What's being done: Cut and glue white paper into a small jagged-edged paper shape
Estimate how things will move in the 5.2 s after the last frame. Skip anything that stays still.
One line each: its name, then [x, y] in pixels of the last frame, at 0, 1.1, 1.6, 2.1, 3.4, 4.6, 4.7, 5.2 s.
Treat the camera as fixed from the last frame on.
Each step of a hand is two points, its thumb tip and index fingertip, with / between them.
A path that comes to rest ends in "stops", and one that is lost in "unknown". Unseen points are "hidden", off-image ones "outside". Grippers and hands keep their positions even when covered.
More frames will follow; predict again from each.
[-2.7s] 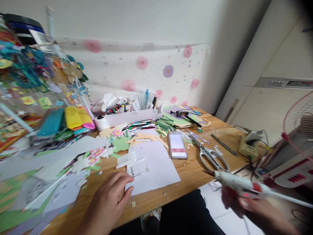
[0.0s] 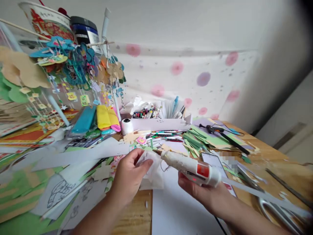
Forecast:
white hot glue gun: [193, 170] [189, 180] [185, 178] [185, 181] [186, 178] [190, 177] [191, 177] [191, 180]
left hand: [152, 159]/[151, 156] [151, 163]/[151, 166] [149, 163]/[150, 167] [147, 164]/[148, 165] [152, 165]/[153, 160] [150, 163]/[149, 159] [150, 163]/[149, 159] [152, 162]/[151, 157]
right hand: [177, 179]/[185, 186] [175, 185]/[177, 187] [176, 182]/[171, 179] [175, 188]/[172, 184] [177, 183]/[175, 182] [184, 180]/[183, 184] [186, 180]/[184, 183] [182, 180]/[182, 183]

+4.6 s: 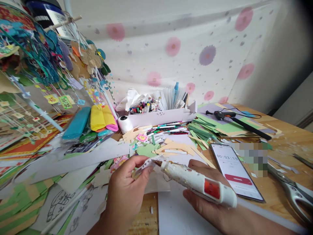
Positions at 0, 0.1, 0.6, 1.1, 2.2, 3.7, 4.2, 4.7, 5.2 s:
white hot glue gun: [201, 183] [201, 184] [202, 185] [200, 185] [198, 182] [223, 206] outside [300, 184] [300, 184]
small jagged-edged white paper piece: [151, 169] [151, 169] [151, 167] [150, 167] [150, 167] [150, 167] [155, 170] [160, 172] [171, 187]
left hand: [150, 165]/[149, 160] [149, 165]/[149, 160] [151, 164]/[150, 158] [151, 164]/[149, 158] [149, 162]/[146, 157] [147, 160]/[146, 157] unknown
right hand: [192, 187]/[192, 195] [196, 187]/[192, 194] [190, 184]/[191, 191] [192, 185]/[197, 195] [192, 183]/[197, 193] [211, 211]/[208, 216] outside outside [177, 173]/[173, 173]

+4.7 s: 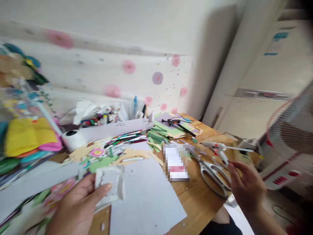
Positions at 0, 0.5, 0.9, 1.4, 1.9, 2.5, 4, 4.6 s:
small jagged-edged white paper piece: [110, 185] [116, 194] [119, 193] [118, 197] [120, 200] [119, 200] [119, 205] [116, 210]
left hand: [112, 178]/[111, 169] [118, 191]/[120, 183] [120, 193]/[121, 188] [119, 197]/[126, 186] [120, 203]/[124, 198] [120, 203]/[121, 201] [119, 211]/[121, 205] [115, 211]/[118, 209]
right hand: [226, 160]/[225, 159] [120, 178]/[120, 180] [124, 180]/[126, 181] [130, 186]/[126, 190] [133, 190]/[129, 198] [136, 192]/[127, 204] [128, 198]/[131, 205] [128, 194]/[123, 197]

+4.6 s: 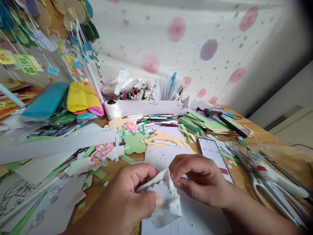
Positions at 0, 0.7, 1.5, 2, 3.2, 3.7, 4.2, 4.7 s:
small jagged-edged white paper piece: [163, 196] [164, 199] [163, 208] [164, 207] [157, 202] [149, 183] [161, 176] [164, 174]
left hand: [161, 197]/[163, 195] [160, 201]/[168, 198] [158, 209]/[167, 197] [161, 204]/[170, 191] [152, 193]/[148, 186] [147, 176]/[137, 178] [155, 173]/[146, 178] [163, 169]/[151, 166]
right hand: [176, 184]/[174, 187] [180, 193]/[172, 194] [181, 209]/[172, 209] [175, 192]/[172, 185] [173, 189]/[162, 185] [149, 214]/[150, 164] [173, 162]/[167, 165] [171, 168]/[167, 164]

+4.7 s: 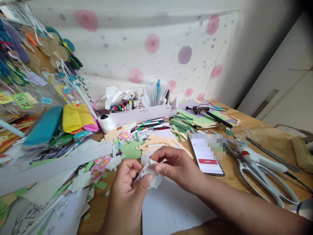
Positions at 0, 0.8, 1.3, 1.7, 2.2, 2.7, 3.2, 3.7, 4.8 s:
small jagged-edged white paper piece: [151, 174] [155, 174] [157, 181] [159, 184] [157, 182] [156, 182] [160, 187] [161, 194] [167, 202]
left hand: [151, 170]/[141, 169] [145, 178]/[152, 173] [152, 173]/[151, 167] [157, 178]/[158, 177] [156, 175]/[158, 175] [156, 174]/[156, 175] [158, 177]/[159, 175] [159, 180]/[159, 176] [164, 190]/[164, 189]
right hand: [153, 167]/[154, 165] [159, 173]/[159, 177] [157, 172]/[159, 168] [163, 180]/[161, 177] [164, 175]/[158, 176] [162, 173]/[154, 174] [163, 177]/[157, 176] [158, 173]/[157, 176] [169, 192]/[163, 184]

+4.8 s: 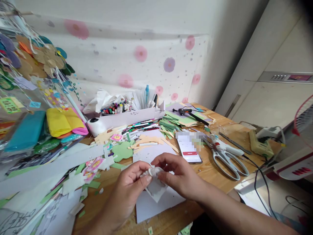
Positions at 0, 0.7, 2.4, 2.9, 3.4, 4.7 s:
white hot glue gun: [224, 147] [224, 147] [252, 141] [182, 181] hidden [180, 183]
small jagged-edged white paper piece: [156, 183] [157, 187] [151, 172] [145, 170] [145, 168] [144, 162]
left hand: [153, 174]/[154, 174] [158, 176]/[158, 175] [146, 163]/[145, 163] [143, 163]/[145, 161] [140, 164]/[141, 165] [138, 162]/[138, 162]
right hand: [157, 175]/[152, 170] [157, 175]/[153, 170] [232, 143]/[233, 138] [170, 185]/[173, 189] unknown

